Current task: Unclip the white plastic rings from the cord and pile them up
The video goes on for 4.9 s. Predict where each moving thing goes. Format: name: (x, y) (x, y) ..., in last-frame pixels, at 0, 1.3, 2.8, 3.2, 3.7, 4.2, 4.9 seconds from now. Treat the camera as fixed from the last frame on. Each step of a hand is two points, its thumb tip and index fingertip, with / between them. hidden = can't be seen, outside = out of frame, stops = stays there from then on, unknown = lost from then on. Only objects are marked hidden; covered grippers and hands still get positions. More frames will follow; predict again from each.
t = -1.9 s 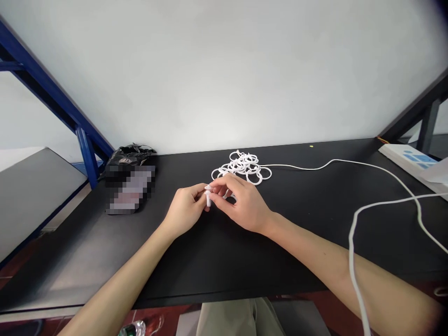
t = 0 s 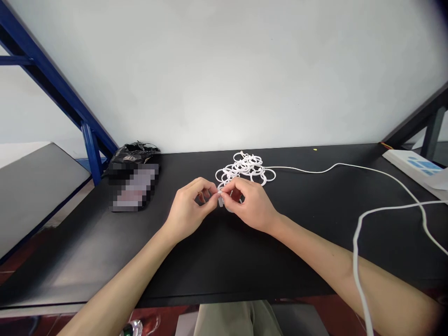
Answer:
white plastic ring: (221, 199) (179, 177) stops
left hand: (216, 193)/(215, 197) (189, 176)/(180, 170) (216, 186)/(215, 194) (210, 186)/(211, 183) (214, 189)/(212, 187) (215, 189)/(214, 189) (215, 191)/(215, 194)
right hand: (223, 194)/(224, 198) (231, 193)/(230, 190) (227, 185)/(227, 186) (222, 190)/(225, 195) (219, 197)/(223, 200) (221, 191)/(220, 185) (222, 193)/(221, 197)

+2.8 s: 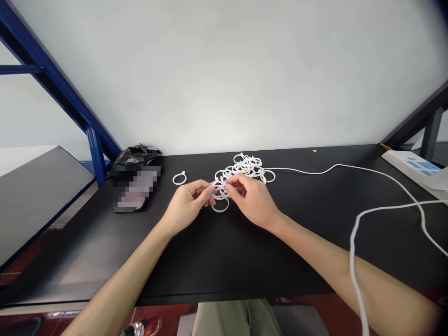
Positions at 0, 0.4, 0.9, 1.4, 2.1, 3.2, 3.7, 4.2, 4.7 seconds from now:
white plastic ring: (219, 189) (217, 190) (217, 190) (221, 193) (220, 198) (200, 190) (186, 184) (184, 185) (180, 185)
left hand: (217, 187)/(216, 195) (211, 187)/(212, 184) (215, 190)/(213, 188) (215, 190)/(215, 190) (216, 192)/(215, 195) (206, 186)/(208, 185) (193, 180)/(193, 178) (204, 184)/(206, 189) (220, 209)/(218, 205)
right hand: (227, 186)/(227, 187) (222, 191)/(225, 196) (220, 198)/(223, 201) (222, 192)/(221, 186) (223, 194)/(222, 198) (226, 190)/(225, 193) (220, 207)/(223, 211) (223, 193)/(226, 203) (227, 190)/(233, 200)

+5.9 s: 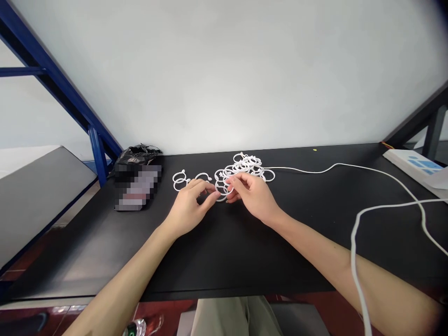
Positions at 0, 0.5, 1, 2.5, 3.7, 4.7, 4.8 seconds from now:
white plastic ring: (224, 189) (220, 189) (216, 188) (220, 195) (220, 191) (175, 180) (177, 179)
left hand: (217, 192)/(215, 194) (211, 185)/(210, 187) (217, 195)/(213, 179) (216, 191)/(216, 191) (224, 199)/(223, 185) (203, 186)/(204, 189) (205, 186)/(206, 188)
right hand: (230, 176)/(229, 187) (227, 182)/(223, 190) (224, 185)/(223, 195) (220, 189)/(220, 192) (224, 184)/(224, 188) (222, 192)/(220, 198) (224, 191)/(220, 194)

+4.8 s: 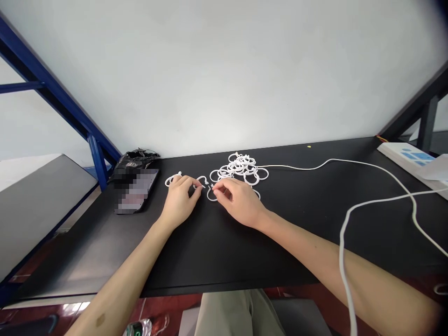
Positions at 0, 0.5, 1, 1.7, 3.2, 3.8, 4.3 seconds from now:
white plastic ring: (201, 182) (207, 192) (208, 189) (208, 186) (212, 193) stops
left hand: (201, 186)/(201, 189) (206, 186)/(208, 191) (208, 184)/(207, 187) (205, 185)/(209, 180) (211, 187)/(210, 186) (209, 189)/(210, 189) (211, 190)/(212, 190)

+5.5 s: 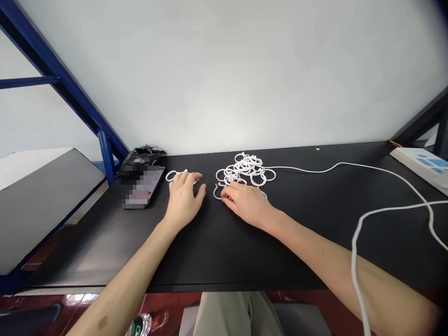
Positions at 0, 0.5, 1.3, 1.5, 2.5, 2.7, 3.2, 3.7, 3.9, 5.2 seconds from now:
white plastic ring: (220, 192) (217, 186) (216, 188) (216, 187) (220, 193) (220, 193) (220, 195) (220, 194) (221, 190) (195, 187)
left hand: (202, 185)/(202, 178) (211, 185)/(209, 185) (212, 182)/(214, 183) (214, 184)/(215, 183) (217, 188)/(216, 189) (217, 188)/(216, 190) (216, 189)/(216, 191) (219, 190)/(217, 191) (224, 198)/(224, 184) (207, 186)/(208, 186)
right hand: (224, 198)/(223, 199) (220, 194)/(220, 190) (219, 196)/(221, 190) (218, 199)/(219, 196) (221, 190)/(222, 192) (221, 190)/(222, 192) (222, 191)/(223, 194) (222, 189)/(223, 193) (223, 185)/(224, 188) (235, 183)/(233, 183)

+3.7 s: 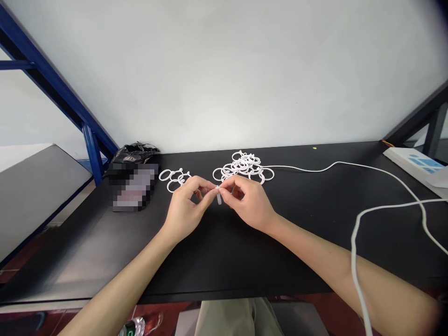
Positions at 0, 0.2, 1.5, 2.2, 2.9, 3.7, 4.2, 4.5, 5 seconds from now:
white plastic ring: (218, 195) (219, 191) (192, 187) hidden hidden hidden hidden hidden hidden
white plastic ring: hidden hidden (227, 188) (213, 186) (213, 194) (214, 192) (220, 194) stops
left hand: (217, 190)/(214, 192) (222, 198)/(222, 184) (204, 186)/(205, 186) (214, 183)/(214, 191) (210, 184)/(215, 185) (215, 191)/(216, 188) (216, 190)/(215, 192) stops
right hand: (221, 190)/(222, 194) (221, 185)/(223, 188) (234, 182)/(231, 183) (217, 196)/(216, 200) (222, 190)/(215, 189) (219, 191)/(216, 192) (218, 186)/(218, 188) (218, 188)/(218, 191) (217, 187)/(219, 192)

